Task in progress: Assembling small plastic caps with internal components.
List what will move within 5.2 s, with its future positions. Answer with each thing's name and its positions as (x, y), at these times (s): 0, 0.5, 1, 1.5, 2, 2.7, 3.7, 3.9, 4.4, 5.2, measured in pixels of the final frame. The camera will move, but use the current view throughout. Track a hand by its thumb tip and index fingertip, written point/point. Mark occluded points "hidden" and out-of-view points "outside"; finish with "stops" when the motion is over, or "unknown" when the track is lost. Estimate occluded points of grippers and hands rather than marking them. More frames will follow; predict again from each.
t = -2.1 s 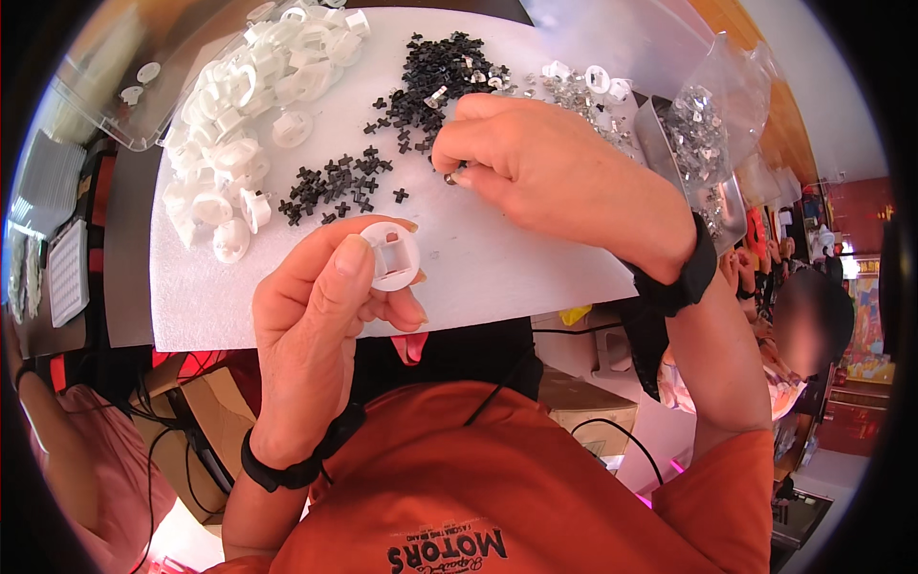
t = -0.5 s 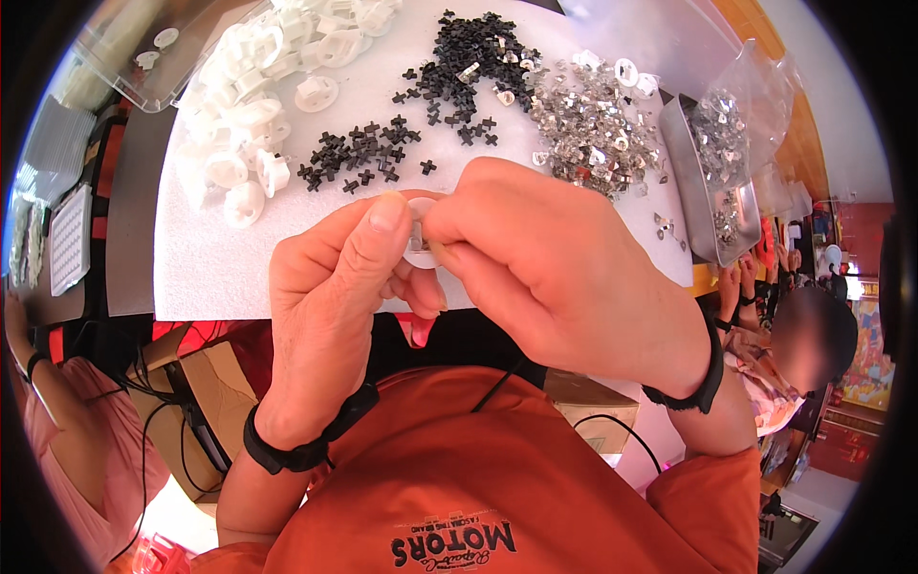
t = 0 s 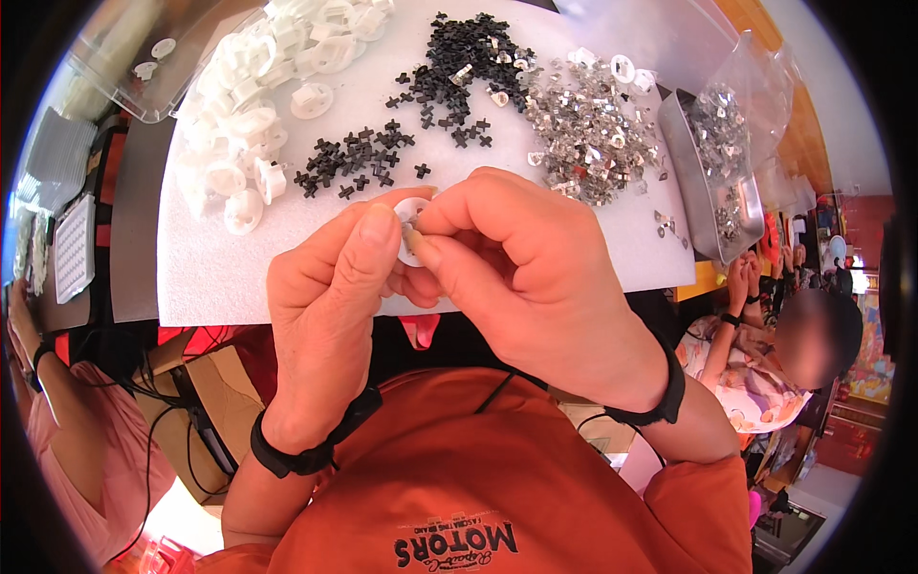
white round plastic cap: (410, 231) (403, 231) (422, 236) (378, 232) (335, 245) (358, 259) (405, 306) (407, 308) (422, 306) (433, 296)
small silver metal clip: (410, 227) (404, 232) (388, 232) (371, 232) (330, 248) (353, 262) (407, 312) (408, 314) hidden hidden
black cross-shaped plastic piece: (422, 171) (422, 171) (422, 171) (422, 171) (415, 185) (401, 212) hidden hidden hidden (426, 292)
left hand: (375, 211)/(428, 198) (379, 229)/(408, 197) (410, 251)/(422, 209) (331, 224)/(385, 192) (276, 235)/(341, 200) (293, 223)/(376, 227) (359, 221)/(413, 292) (360, 225)/(417, 296) (377, 227)/(438, 259) (404, 303)/(446, 274)
right hand: (440, 244)/(435, 244) (432, 246)/(428, 246) (441, 263)/(438, 262) (469, 168)/(469, 168) (432, 174)/(444, 166) (432, 205)/(437, 205) (410, 292)/(410, 283) (406, 294)/(410, 286) (431, 293)/(464, 299) (454, 302)/(462, 305)

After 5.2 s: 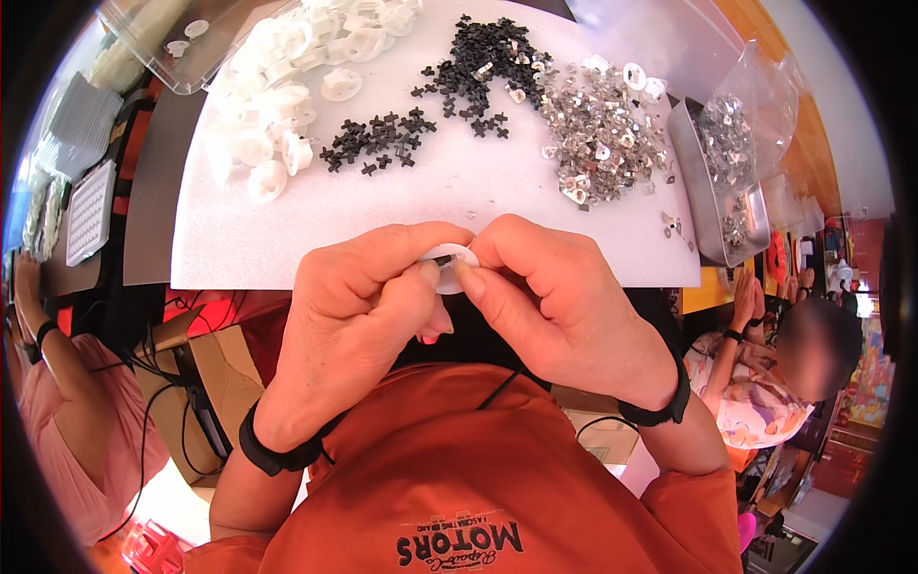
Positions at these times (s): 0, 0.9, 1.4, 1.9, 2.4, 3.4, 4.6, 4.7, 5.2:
white round plastic cap: (449, 267) (488, 244) hidden hidden hidden hidden hidden hidden hidden
black cross-shaped plastic piece: (443, 260) (485, 232) hidden hidden hidden hidden hidden hidden hidden
white round plastic cap: hidden hidden hidden (413, 11) (405, 96) (462, 238) (440, 205) stops
left hand: (421, 272)/(462, 248) (466, 258)/(477, 211) (455, 239)/(465, 214) (456, 247)/(472, 227) (378, 167)/(423, 147) (437, 243)/(457, 193) (406, 199)/(439, 181) stops
right hand: (469, 272)/(477, 278) (534, 232)/(541, 245) outside (430, 5)/(443, 17) (456, 115)/(448, 95) (481, 243)/(492, 233) (571, 200)/(574, 191) (561, 201)/(562, 190) (577, 206)/(586, 199)

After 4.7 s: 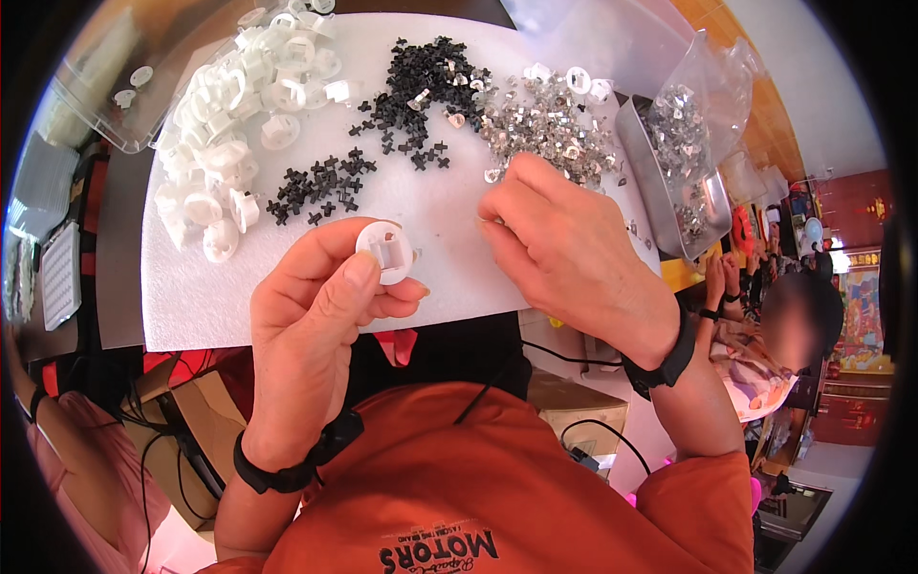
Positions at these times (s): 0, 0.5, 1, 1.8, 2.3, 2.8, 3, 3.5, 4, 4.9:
white round plastic cap: (384, 253) (384, 252) (378, 254) (381, 256) (381, 261) (395, 276) (394, 277) (398, 276) (394, 272) (378, 280)
small silver metal clip: hidden hidden hidden (478, 265) (470, 265) (393, 270) (392, 277) (395, 276) (388, 272) (381, 285)
left hand: (350, 255)/(381, 225) (349, 254)/(380, 225) (338, 254)/(375, 226) (343, 254)/(381, 229) (342, 259)/(379, 230) (349, 259)/(397, 242) (344, 253)/(400, 249) (352, 252)/(398, 243) (352, 254)/(396, 242) (342, 290)/(359, 238)
right hand: (507, 228)/(507, 217) (525, 231)/(533, 222) (525, 237)/(530, 232) (506, 281)/(507, 271) (494, 272)/(491, 267) (427, 278)/(426, 272) (435, 288)/(421, 279) (440, 304)/(427, 290) (444, 316)/(427, 295) (409, 292)/(402, 284)

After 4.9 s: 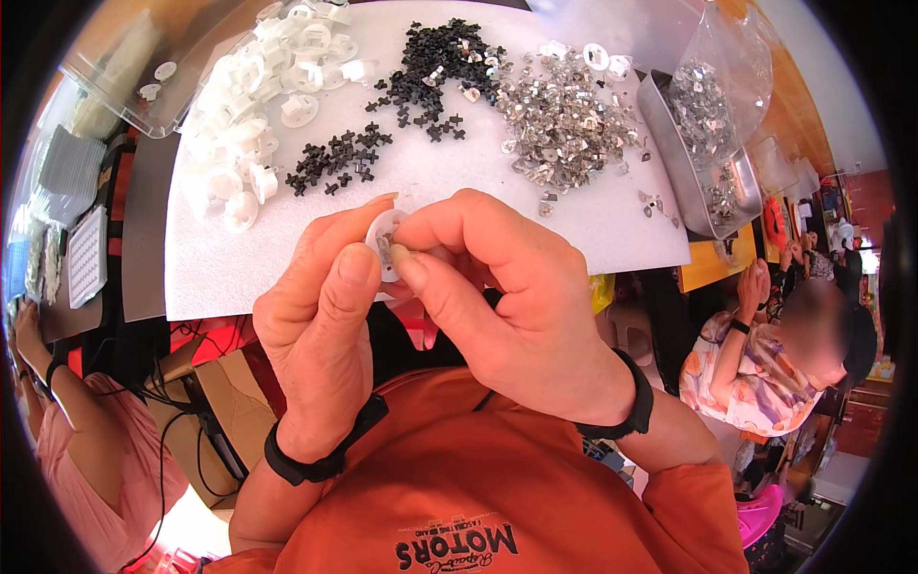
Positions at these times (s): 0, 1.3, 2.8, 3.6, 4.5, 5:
white round plastic cap: (387, 244) (375, 233) (369, 233) (386, 279) (407, 284) (407, 280)
small silver metal clip: (387, 247) (372, 233) (367, 235) (381, 281) (407, 291) (407, 287)
black cross-shaped plastic piece: hidden hidden hidden (368, 253) (395, 277) (394, 276)
left hand: (349, 251)/(371, 204) (340, 223)/(378, 202) (318, 214)/(374, 205) (336, 205)/(398, 275) (353, 231)/(427, 255) (377, 285)/(421, 252)
right hand: (416, 254)/(409, 246) (504, 134)/(489, 125) (471, 162)/(479, 160) (410, 251)/(405, 251) (429, 276)/(452, 265) (417, 281)/(450, 295)

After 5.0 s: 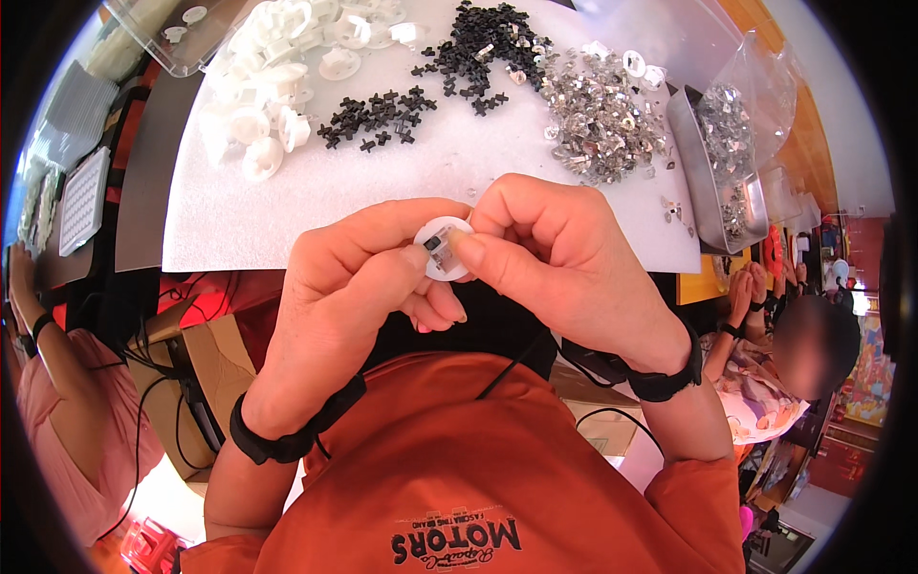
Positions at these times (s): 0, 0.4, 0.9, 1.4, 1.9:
white round plastic cap: (445, 248) (448, 248) (461, 253) (465, 247) (638, 5)
small silver metal clip: (445, 255) (447, 256) (456, 255) (465, 254) hidden
black cross-shaped plastic piece: (432, 243) (441, 238) (451, 237) (460, 236) hidden
left hand: (412, 249)/(460, 222) (420, 245)/(463, 226) (446, 242)/(476, 230) (447, 241)/(483, 229) (471, 216)/(455, 139)
right hand: (458, 249)/(489, 268) (461, 252)/(491, 271) (481, 254)/(502, 277) (483, 249)/(506, 270) (664, 31)/(659, 48)

